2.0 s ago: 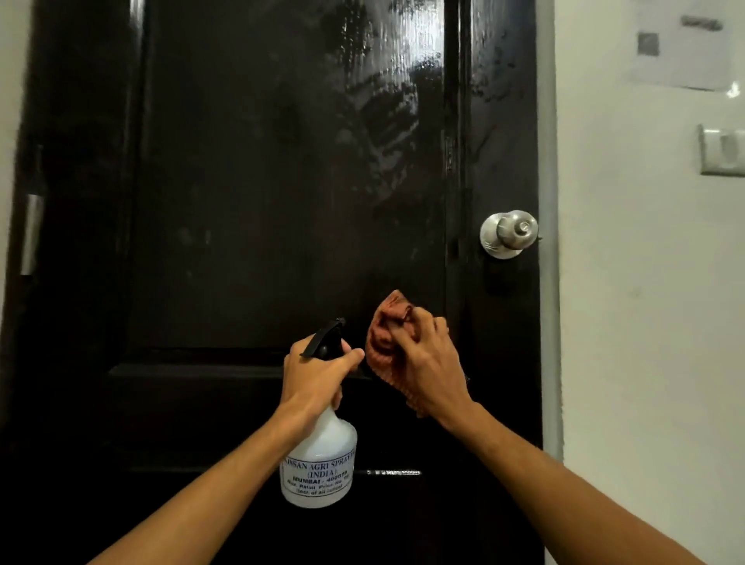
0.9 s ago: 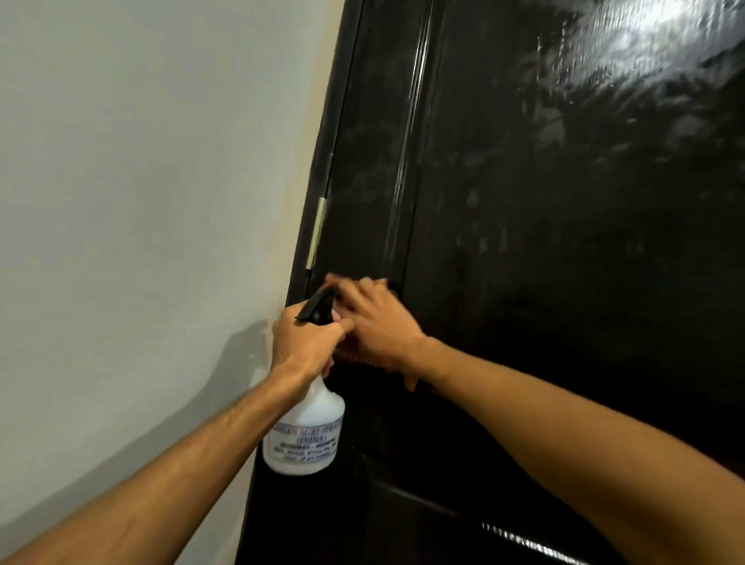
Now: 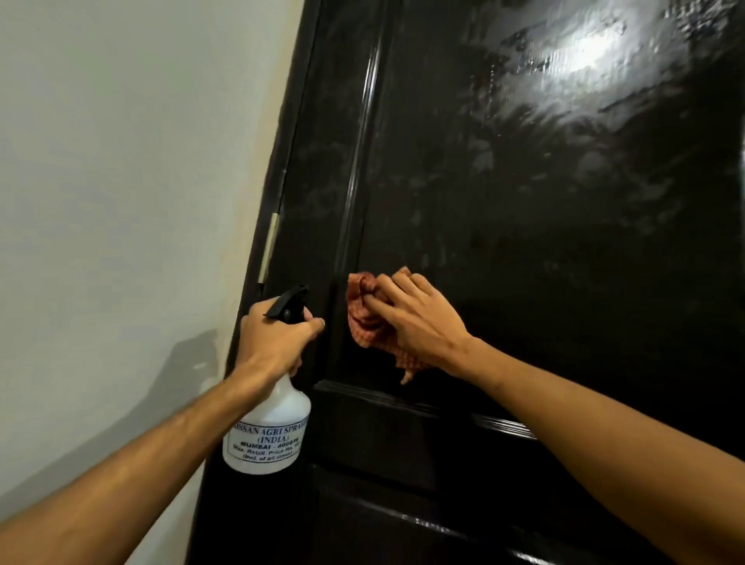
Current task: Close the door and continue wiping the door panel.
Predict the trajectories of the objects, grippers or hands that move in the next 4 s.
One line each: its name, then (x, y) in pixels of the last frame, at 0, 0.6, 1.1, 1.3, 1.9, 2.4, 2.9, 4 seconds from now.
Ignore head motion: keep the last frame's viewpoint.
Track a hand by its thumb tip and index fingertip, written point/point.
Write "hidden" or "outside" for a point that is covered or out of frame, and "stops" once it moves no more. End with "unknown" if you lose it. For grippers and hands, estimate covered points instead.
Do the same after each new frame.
white spray bottle with black trigger: (270, 414) (533, 503) outside outside (622, 287) (383, 273) (283, 255) (429, 200)
red checkered rag: (372, 320) (723, 401) outside outside outside (476, 209) (327, 248) (597, 205)
left hand: (319, 321)/(312, 324) (577, 387)/(569, 396) outside outside (620, 232)/(614, 227) (416, 233)/(408, 229) (315, 226)/(311, 216) (448, 188)/(445, 179)
right hand: (393, 321)/(379, 296) outside/(732, 360) outside outside outside (490, 233)/(465, 209) (340, 269)/(312, 258) (607, 203)/(623, 187)

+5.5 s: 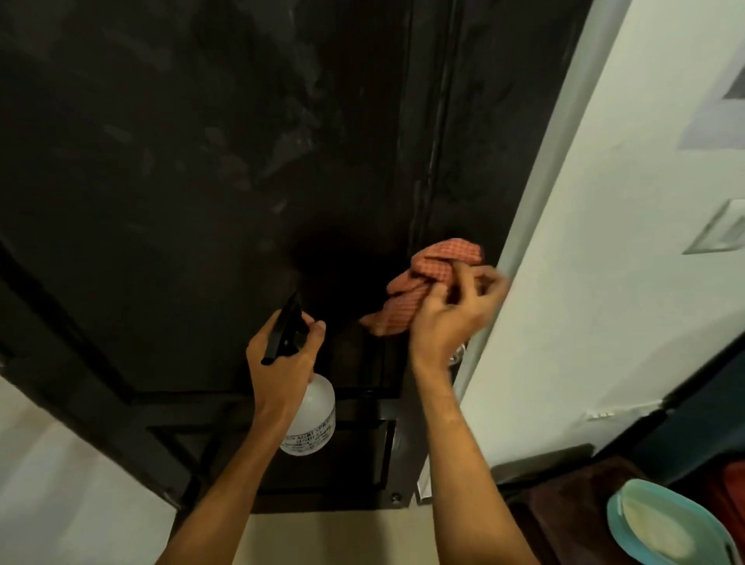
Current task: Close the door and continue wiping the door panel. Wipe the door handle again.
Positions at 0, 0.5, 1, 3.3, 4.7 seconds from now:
white spray bottle with black trigger: (305, 402) (363, 399) (382, 434) (360, 459) (360, 462)
red checkered rag: (425, 280) (493, 268) (537, 315) (467, 381) (454, 358)
left hand: (319, 323)/(315, 326) (381, 323)/(375, 328) (405, 352)/(401, 360) (385, 379)/(381, 383) (380, 380)/(376, 384)
right hand: (452, 288)/(455, 262) (511, 289)/(512, 262) (564, 309)/(578, 291) (466, 381)/(470, 359) (408, 384)/(399, 360)

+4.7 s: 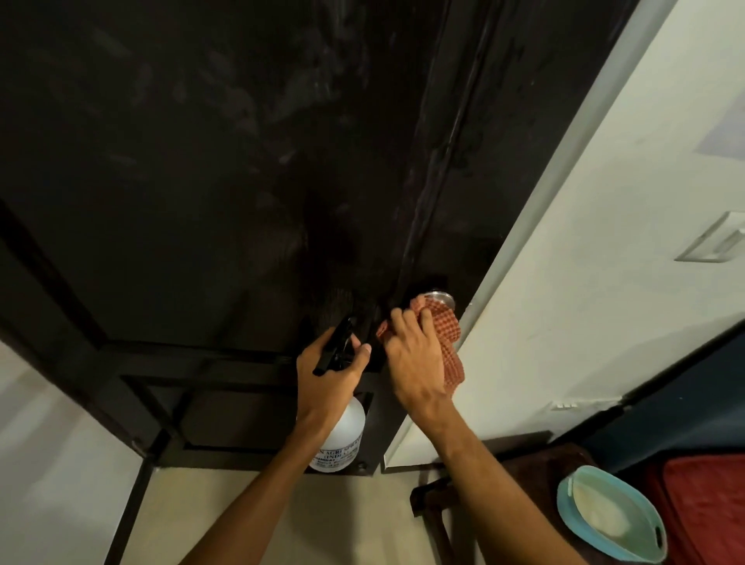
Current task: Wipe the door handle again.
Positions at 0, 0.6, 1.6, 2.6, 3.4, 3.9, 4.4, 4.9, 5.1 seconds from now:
white spray bottle with black trigger: (339, 422) (325, 415) (319, 421) (299, 410) (266, 380) (289, 377) (327, 391) (347, 388) (354, 392)
red checkered rag: (440, 332) (468, 340) (378, 365) (375, 337) (380, 316) (411, 345) (461, 308) (447, 275) (457, 317)
left hand: (367, 345)/(362, 348) (354, 337)/(350, 343) (345, 341)/(341, 347) (330, 335)/(326, 338) (324, 322)/(316, 323) (342, 318)/(336, 322) (370, 326)/(367, 328) (384, 321)/(380, 323) (389, 327)/(386, 330)
right hand: (392, 353)/(386, 329) (459, 302)/(462, 294) (393, 349)/(400, 328) (391, 334)/(406, 322) (386, 312)/(400, 307) (436, 336)/(452, 321) (456, 316)/(451, 299) (449, 301)/(440, 275) (468, 315)/(464, 293)

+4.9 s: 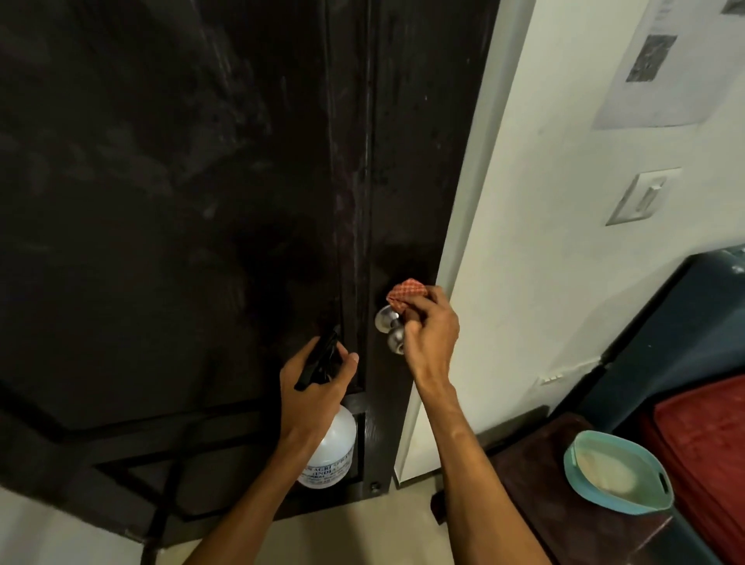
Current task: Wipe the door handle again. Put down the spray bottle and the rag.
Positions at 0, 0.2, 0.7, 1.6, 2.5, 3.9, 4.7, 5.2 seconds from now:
white spray bottle with black trigger: (328, 433) (335, 436) (339, 438) (315, 439) (317, 454) outside outside outside
red checkered rag: (407, 294) (427, 331) (388, 363) (425, 320) (401, 354) (287, 436) outside outside
left hand: (352, 355)/(348, 359) (358, 360)/(355, 364) (364, 360)/(360, 361) (337, 359)/(333, 363) (342, 370)/(337, 375) (189, 474)/(185, 488) outside outside
right hand: (414, 318)/(400, 294) (437, 327)/(428, 307) (411, 355)/(414, 333) (395, 342)/(374, 330) (396, 390)/(391, 351) (290, 415)/(288, 370) outside outside

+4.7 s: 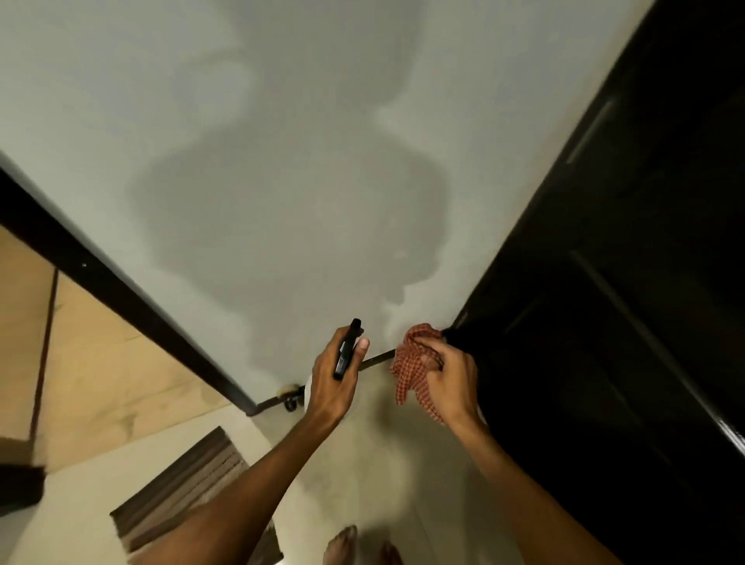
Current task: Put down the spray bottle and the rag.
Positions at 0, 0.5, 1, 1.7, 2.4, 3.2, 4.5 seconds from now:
white spray bottle with black trigger: (340, 367) (327, 384) (329, 410) (329, 419) stops
red checkered rag: (417, 366) (362, 381) (350, 396) (342, 407) stops
dark wooden door with silver knob: (640, 315) (640, 315) (640, 315) (640, 315) (640, 315) outside outside
left hand: (366, 336)/(363, 324) (333, 375)/(327, 365) (333, 401)/(324, 393) (329, 423)/(316, 397) (576, 319)/(581, 258) outside outside
right hand: (428, 362)/(418, 337) (370, 384)/(359, 371) (351, 404)/(345, 390) (358, 415)/(352, 400) (640, 376)/(669, 337) outside outside

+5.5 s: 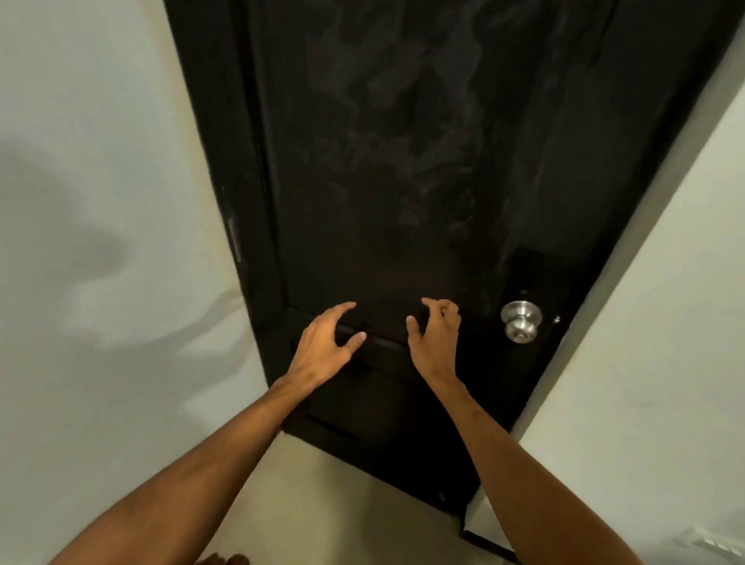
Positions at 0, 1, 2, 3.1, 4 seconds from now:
white spray bottle with black trigger: outside outside outside (264, 487) outside
red checkered rag: outside outside outside (323, 445) outside
left hand: (364, 335)/(352, 300) outside outside (279, 473)/(268, 471) outside
right hand: (410, 318)/(425, 302) (126, 552)/(116, 505) outside (334, 458)/(322, 431) outside

